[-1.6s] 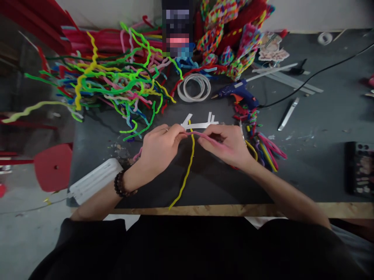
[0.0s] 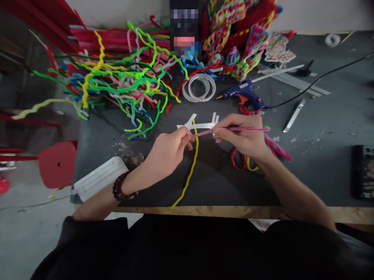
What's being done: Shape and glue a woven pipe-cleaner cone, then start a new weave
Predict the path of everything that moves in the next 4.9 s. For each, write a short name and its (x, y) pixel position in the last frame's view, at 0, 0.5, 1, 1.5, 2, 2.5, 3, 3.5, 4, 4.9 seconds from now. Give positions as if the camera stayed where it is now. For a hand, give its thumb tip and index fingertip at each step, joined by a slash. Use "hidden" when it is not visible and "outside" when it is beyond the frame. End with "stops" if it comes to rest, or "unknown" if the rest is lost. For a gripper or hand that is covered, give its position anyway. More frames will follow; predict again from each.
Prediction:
pink pipe cleaner: (205, 133) (204, 147) (210, 139) (229, 136) (257, 119) (262, 110) (260, 116) (245, 112) (248, 114) (264, 111)
left hand: (191, 139)/(192, 143) (188, 144)/(195, 151) (189, 143)/(192, 145) (190, 152)/(197, 159) (194, 146)/(198, 156) (195, 145)/(196, 155) (198, 143)/(197, 156) (198, 145)/(200, 153) (191, 143)/(192, 149) (201, 147)/(201, 147)
right hand: (215, 131)/(213, 132) (202, 152)/(203, 152) (214, 137)/(215, 144) (208, 140)/(204, 146) (217, 130)/(214, 147) (214, 134)/(214, 150) (222, 119)/(217, 141) (207, 132)/(207, 145) (219, 118)/(215, 138) (215, 128)/(210, 141)

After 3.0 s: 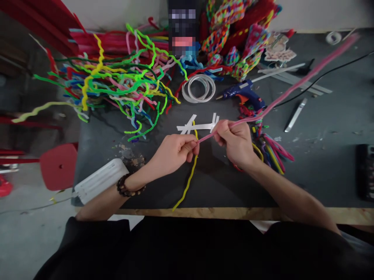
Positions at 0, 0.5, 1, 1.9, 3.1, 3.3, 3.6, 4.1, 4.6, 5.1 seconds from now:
pink pipe cleaner: (260, 116) (244, 112) (247, 114) (263, 110) (264, 103) (261, 113) (265, 102) (248, 109) (265, 104) (254, 111)
left hand: (197, 144)/(197, 157) (197, 146)/(199, 153) (190, 143)/(192, 149) (200, 147)/(201, 147) (205, 159)/(194, 164) (205, 159)/(196, 168) (199, 151)/(192, 159) (193, 146)/(192, 149) (185, 139)/(189, 139) (190, 140)/(191, 139)
right hand: (222, 119)/(216, 142) (206, 133)/(207, 145) (218, 118)/(214, 138) (215, 128)/(210, 142) (205, 143)/(202, 147) (207, 143)/(204, 147) (207, 141)/(207, 148) (212, 128)/(210, 138) (220, 123)/(216, 132) (215, 128)/(212, 136)

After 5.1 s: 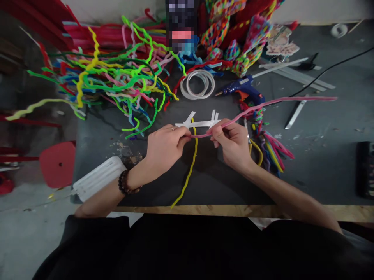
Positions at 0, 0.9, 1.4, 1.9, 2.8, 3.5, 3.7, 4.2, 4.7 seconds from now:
pink pipe cleaner: (254, 108) (220, 112) (203, 109) (229, 127) (219, 166) (217, 168) (215, 167) (212, 165) (210, 163)
yellow pipe cleaner: (192, 165) (192, 165) (192, 165) (192, 165) (192, 165) (189, 167) (187, 166) (187, 166) (184, 166)
left hand: (188, 137)/(189, 137) (176, 114)/(169, 119) (147, 98)/(143, 111) (181, 161)/(166, 171) (215, 238)/(216, 231) (196, 142)/(198, 136) (194, 142)/(199, 134) (193, 140)/(200, 134) (193, 139)/(198, 133)
right hand: (214, 125)/(210, 134) (250, 101)/(237, 107) (277, 93)/(246, 109) (293, 75)/(273, 104) (213, 143)/(205, 131) (203, 137)/(202, 135) (200, 141)/(197, 137) (201, 154)/(207, 148) (201, 141)/(198, 132)

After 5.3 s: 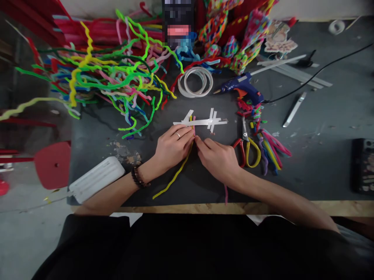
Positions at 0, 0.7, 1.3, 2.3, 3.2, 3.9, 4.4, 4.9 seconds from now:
pink pipe cleaner: (213, 162) (206, 163) (189, 166) (199, 163) stops
lime green pipe cleaner: (161, 44) (161, 44) (161, 44) (161, 44) (156, 38) (139, 14) (196, 56) (204, 95)
bright green pipe cleaner: (147, 44) (147, 44) (147, 44) (147, 44) (147, 44) (95, 35) (133, 98) (141, 103)
dark green pipe cleaner: hidden (118, 61) (118, 61) (118, 61) (118, 61) (140, 84) (157, 102) (158, 107)
left hand: (192, 139)/(197, 132) (192, 138)/(197, 130) (192, 138)/(200, 131) (190, 140)/(195, 138) (193, 141)/(198, 130) (193, 141)/(198, 130) (192, 142)/(199, 131) (202, 160)/(210, 161)
right hand: (202, 147)/(197, 136) (196, 158)/(196, 136) (180, 185)/(186, 179) (165, 110)/(170, 114) (179, 57)/(188, 68) (184, 27)/(195, 44) (259, 59)/(254, 88) (239, 102)/(241, 113)

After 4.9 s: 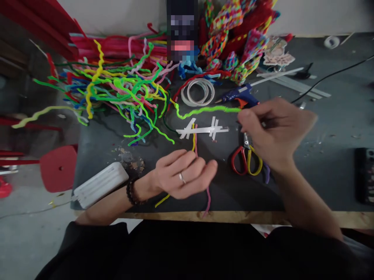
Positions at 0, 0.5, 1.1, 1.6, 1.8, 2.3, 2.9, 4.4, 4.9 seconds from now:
lime green pipe cleaner: (207, 110) (147, 159) (166, 153) (169, 150) (170, 149) (177, 147) (176, 147) (183, 153) (190, 147)
left hand: (204, 168)/(213, 170) (206, 171)/(211, 162) (194, 150)/(196, 154) (191, 147)/(191, 151) (190, 148)/(191, 153) (191, 145)/(193, 143) (186, 148)/(192, 149) (189, 151)/(194, 158) (190, 148)/(193, 156)
right hand: (240, 114)/(242, 124) (207, 162)/(210, 164) (204, 153)/(204, 148) (207, 154)/(203, 154) (204, 150)/(205, 149) (211, 137)/(214, 136) (210, 133)/(212, 137) (201, 150)/(201, 142) (206, 151)/(208, 150)

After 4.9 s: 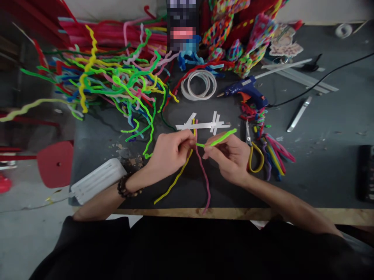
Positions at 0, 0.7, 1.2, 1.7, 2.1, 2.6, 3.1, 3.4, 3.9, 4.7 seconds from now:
lime green pipe cleaner: (190, 143) (186, 147) (192, 142) (196, 142) (209, 139) (210, 146) (223, 139) (222, 140) (217, 143) (229, 144)
left hand: (190, 144)/(193, 152) (188, 146)/(196, 150) (189, 143)/(192, 148) (194, 144)/(198, 144) (193, 144)/(200, 144) (189, 146)/(197, 154) (197, 146)/(202, 146) (194, 146)/(200, 152) (189, 150)/(197, 156) (195, 151)/(197, 158)
right hand: (207, 148)/(209, 147) (219, 132)/(219, 131) (234, 118)/(233, 120) (202, 146)/(201, 140) (205, 140)/(207, 137) (209, 148)/(211, 147) (204, 147)/(204, 139) (203, 147)/(204, 147) (206, 144)/(209, 148) (201, 152)/(205, 150)

